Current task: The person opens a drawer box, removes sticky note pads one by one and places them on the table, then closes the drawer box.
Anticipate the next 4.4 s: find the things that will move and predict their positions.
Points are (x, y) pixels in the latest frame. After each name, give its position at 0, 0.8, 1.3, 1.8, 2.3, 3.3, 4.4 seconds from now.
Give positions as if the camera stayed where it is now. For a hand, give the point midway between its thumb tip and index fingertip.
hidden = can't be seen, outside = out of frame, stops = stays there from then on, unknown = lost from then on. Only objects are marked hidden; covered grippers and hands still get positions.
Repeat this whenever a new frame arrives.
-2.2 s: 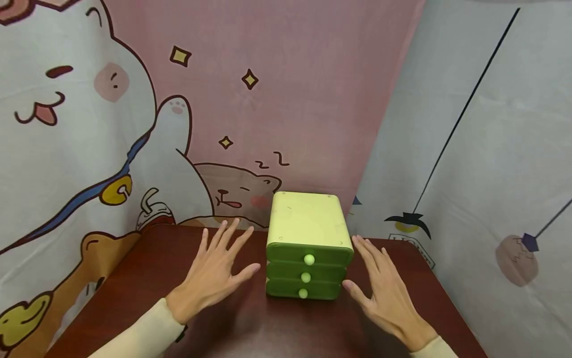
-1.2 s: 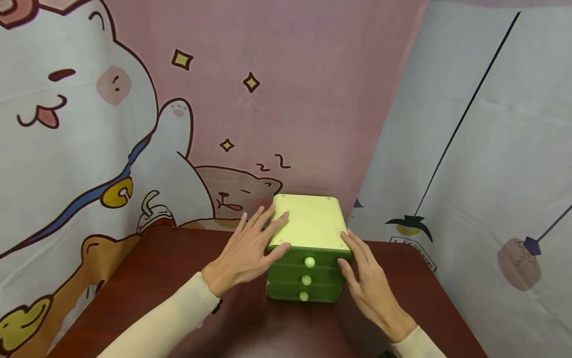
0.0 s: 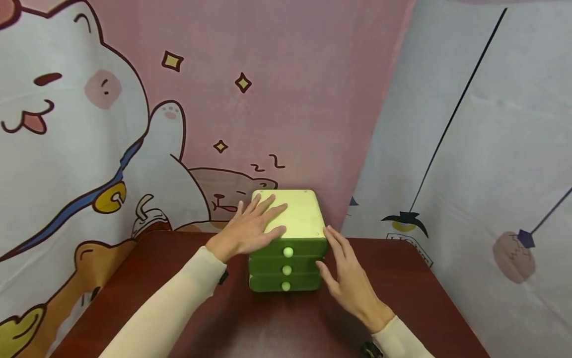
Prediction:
right hand: (328, 247) (306, 260) (299, 255) (295, 252) (296, 249) (296, 250) (296, 255)

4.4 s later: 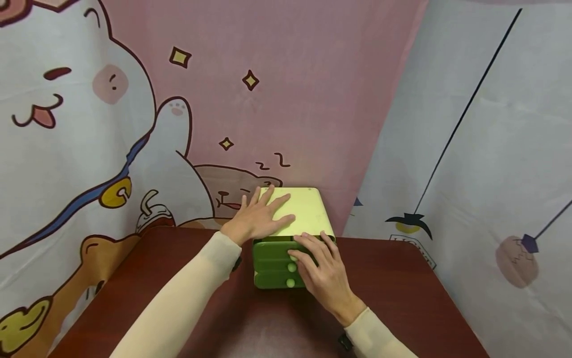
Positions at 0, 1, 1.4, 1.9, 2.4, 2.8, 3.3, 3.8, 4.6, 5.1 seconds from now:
green drawer with round knob: (293, 249) (293, 253) (293, 255) (294, 260) (295, 264) (294, 267) (295, 271) (297, 276) stops
right hand: (300, 254) (301, 265) (301, 271) (303, 278) (303, 287) (303, 296) (305, 305) (307, 317) (305, 330) (304, 328)

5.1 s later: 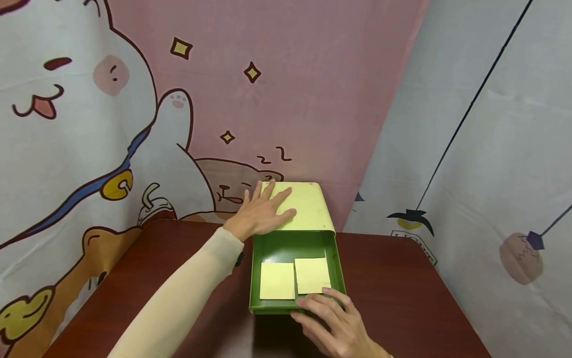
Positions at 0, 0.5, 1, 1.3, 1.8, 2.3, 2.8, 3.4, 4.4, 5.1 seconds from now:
right hand: (303, 322) (303, 322) (305, 317) (304, 306) (298, 283) (287, 278) (275, 288) (277, 299) (280, 293) (278, 291)

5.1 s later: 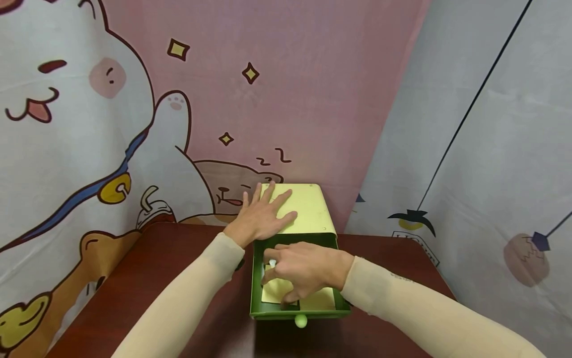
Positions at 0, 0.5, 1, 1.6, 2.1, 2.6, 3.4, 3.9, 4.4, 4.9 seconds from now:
yellow sticky note pad: (279, 288) (281, 277) (282, 275) (284, 271) (287, 265) (305, 257) (332, 240) (343, 238) (353, 237) (358, 239)
right hand: (279, 296) (281, 288) (284, 284) (284, 280) (288, 276) (303, 266) (334, 247) (344, 243) (355, 242) (362, 243)

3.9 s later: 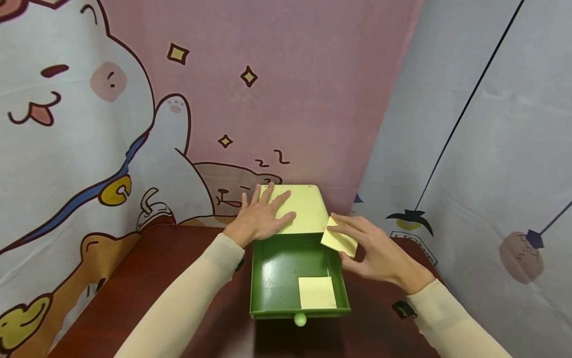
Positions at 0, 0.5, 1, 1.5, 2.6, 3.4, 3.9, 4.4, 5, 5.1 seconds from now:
yellow sticky note pad: (341, 237) (351, 236) (355, 238) (360, 242) (366, 248) (370, 257) stops
right hand: (342, 242) (353, 241) (359, 242) (364, 245) (371, 251) (374, 260) stops

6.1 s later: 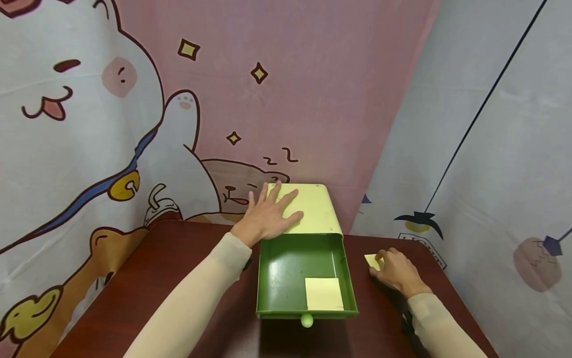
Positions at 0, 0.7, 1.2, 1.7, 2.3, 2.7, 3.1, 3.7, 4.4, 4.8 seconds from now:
right hand: (382, 265) (382, 266) (379, 261) (377, 254) (372, 246) (368, 243) (362, 241) (350, 242) (328, 258) (316, 267)

